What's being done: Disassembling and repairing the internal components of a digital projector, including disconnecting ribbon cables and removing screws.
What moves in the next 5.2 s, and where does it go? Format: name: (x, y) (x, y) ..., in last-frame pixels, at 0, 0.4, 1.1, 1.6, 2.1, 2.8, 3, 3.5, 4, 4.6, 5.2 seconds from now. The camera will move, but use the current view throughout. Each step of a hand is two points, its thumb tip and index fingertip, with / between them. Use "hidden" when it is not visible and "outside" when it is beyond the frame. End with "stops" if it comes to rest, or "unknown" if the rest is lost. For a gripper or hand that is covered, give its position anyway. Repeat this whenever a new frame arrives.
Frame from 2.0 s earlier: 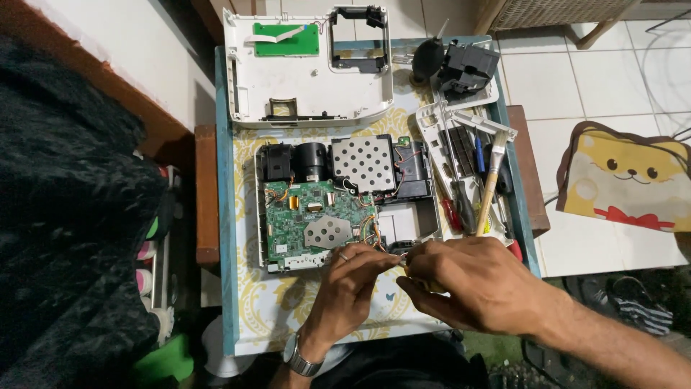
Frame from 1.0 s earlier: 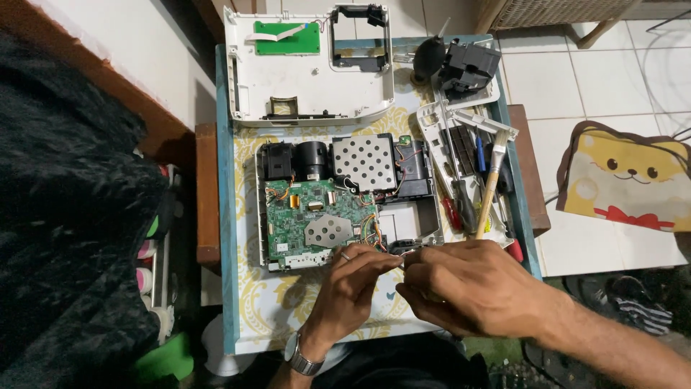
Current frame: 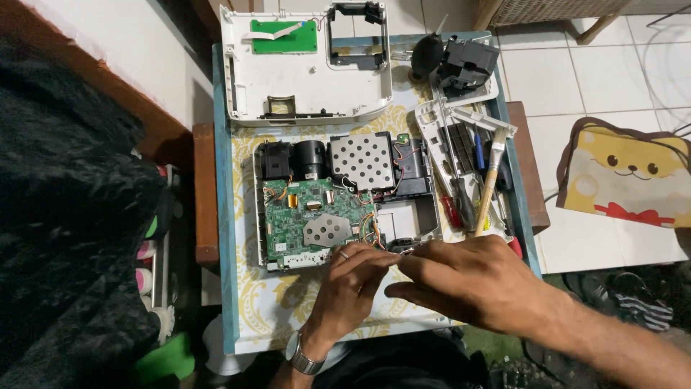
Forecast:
left hand: (390, 273)/(399, 264) (385, 273)/(398, 261) (395, 270)/(397, 262) (383, 270)/(397, 262) (393, 284)/(401, 264) (367, 270)/(374, 256) (344, 261)/(347, 249) (368, 257)/(382, 242) (368, 248)/(377, 242) (374, 244)/(378, 225) (380, 238)/(372, 216)
right hand: (401, 291)/(408, 271) (415, 291)/(419, 269) (413, 294)/(419, 272) (423, 290)/(417, 260) (415, 260)/(423, 251) (412, 281)/(433, 259) (438, 265)/(443, 266) (431, 278)/(414, 263) (443, 239)/(430, 224) (427, 270)/(424, 248) (403, 272)/(415, 261)

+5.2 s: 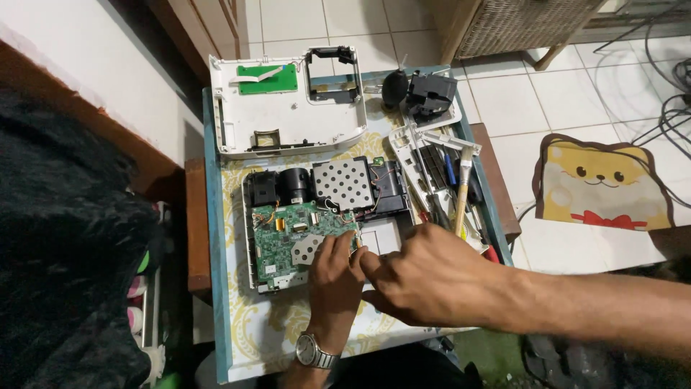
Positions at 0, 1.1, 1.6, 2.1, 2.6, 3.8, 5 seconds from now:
yellow-handled screwdriver: hidden hidden hidden (413, 275) (448, 224) (415, 210) (425, 216)
left hand: (362, 250)/(353, 231) (352, 257)/(364, 256) (364, 266)/(370, 254) (361, 268)/(364, 255) (361, 266)/(364, 247) (251, 190)/(239, 209) (232, 222)/(237, 203)
right hand: (382, 279)/(393, 268) (391, 269)/(407, 263) (401, 252)/(406, 242) (398, 288)/(399, 227) (430, 267)/(426, 232) (410, 236)/(405, 240) (426, 241)/(408, 237)

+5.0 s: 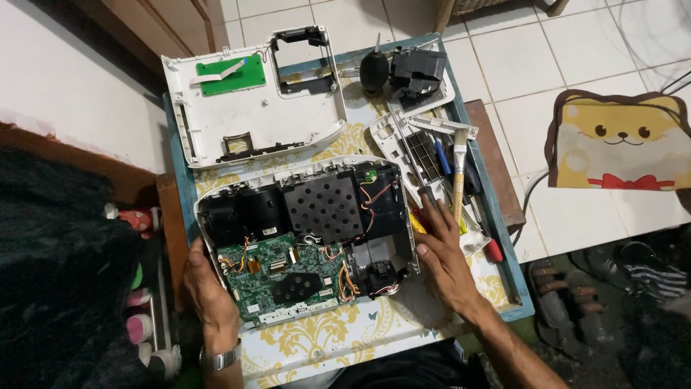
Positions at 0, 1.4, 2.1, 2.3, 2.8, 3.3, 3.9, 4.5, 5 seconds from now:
left hand: (192, 262)/(208, 225) (218, 227)/(231, 238) (227, 236)/(230, 240) (228, 237)/(229, 241) (213, 234)/(234, 242) (218, 244)/(243, 253) (250, 279)/(236, 265) (259, 274)/(253, 261) (260, 276)/(254, 262)
right hand: (419, 249)/(402, 240) (393, 247)/(402, 225) (388, 249)/(404, 214) (386, 247)/(405, 215) (405, 208)/(405, 192) (408, 206)/(401, 191) (404, 198)/(395, 178) (294, 264)/(283, 254) (298, 259)/(290, 247)

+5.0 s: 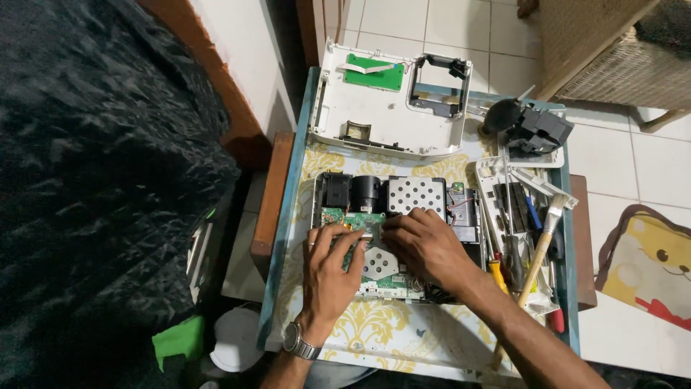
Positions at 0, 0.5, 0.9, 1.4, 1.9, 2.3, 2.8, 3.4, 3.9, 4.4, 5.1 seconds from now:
left hand: (364, 245)/(363, 232) (360, 247)/(360, 235) (360, 247)/(360, 236) (362, 248)/(362, 237) (378, 245)/(381, 230) (380, 251)/(379, 236) (378, 254)/(377, 239) (355, 250)/(361, 236) (370, 255)/(377, 237) (368, 257)/(375, 238) (365, 257)/(373, 238)
right hand: (388, 247)/(385, 234) (393, 245)/(387, 231) (391, 248)/(385, 233) (390, 240)/(385, 222) (392, 239)/(390, 217) (393, 241)/(390, 217) (390, 243)/(390, 220) (404, 240)/(400, 231) (386, 255)/(380, 240) stops

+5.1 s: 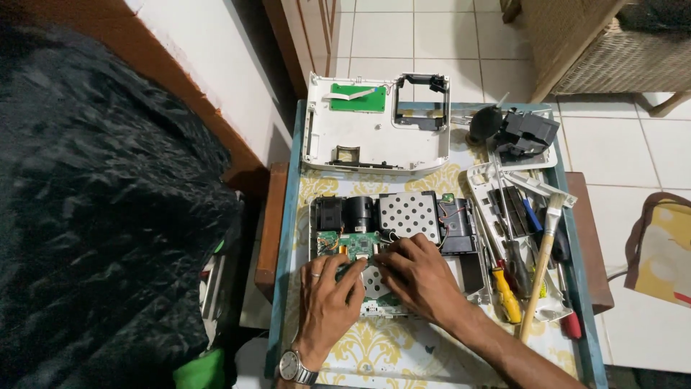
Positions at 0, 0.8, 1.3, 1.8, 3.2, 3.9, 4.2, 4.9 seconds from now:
left hand: (359, 278)/(365, 259) (358, 271)/(361, 260) (358, 268)/(354, 266) stops
right hand: (385, 274)/(377, 258) (379, 272)/(377, 261) (368, 268)/(378, 259) (368, 264)/(372, 254) (377, 267)/(373, 257) (373, 282)/(365, 264) (373, 282)/(367, 263) (374, 277)/(367, 257)

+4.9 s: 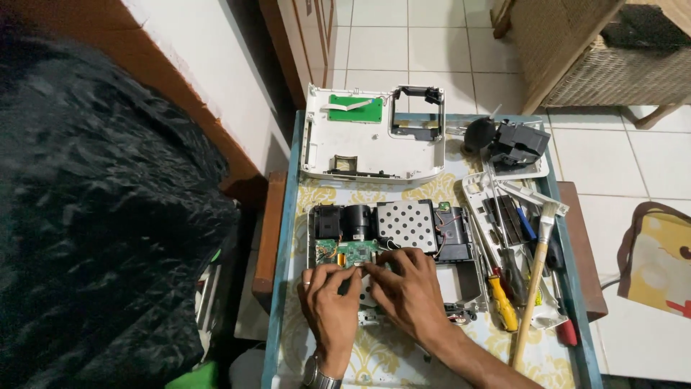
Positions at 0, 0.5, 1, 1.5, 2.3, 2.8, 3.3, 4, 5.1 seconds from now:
left hand: (359, 274)/(355, 274) (356, 272)/(353, 270) (335, 280)/(331, 275) (329, 280)/(326, 274) (330, 279)/(326, 273) (330, 280)/(327, 276) (331, 280)/(328, 274) (337, 279)/(335, 268) (331, 274)/(332, 265)
right hand: (371, 284)/(364, 264) (366, 288)/(361, 256) (361, 276)/(353, 256) (346, 272)/(339, 258) (348, 271)/(342, 260) (345, 271)/(342, 260) (348, 271)/(336, 248) (348, 272)/(340, 246) (349, 267)/(342, 246)

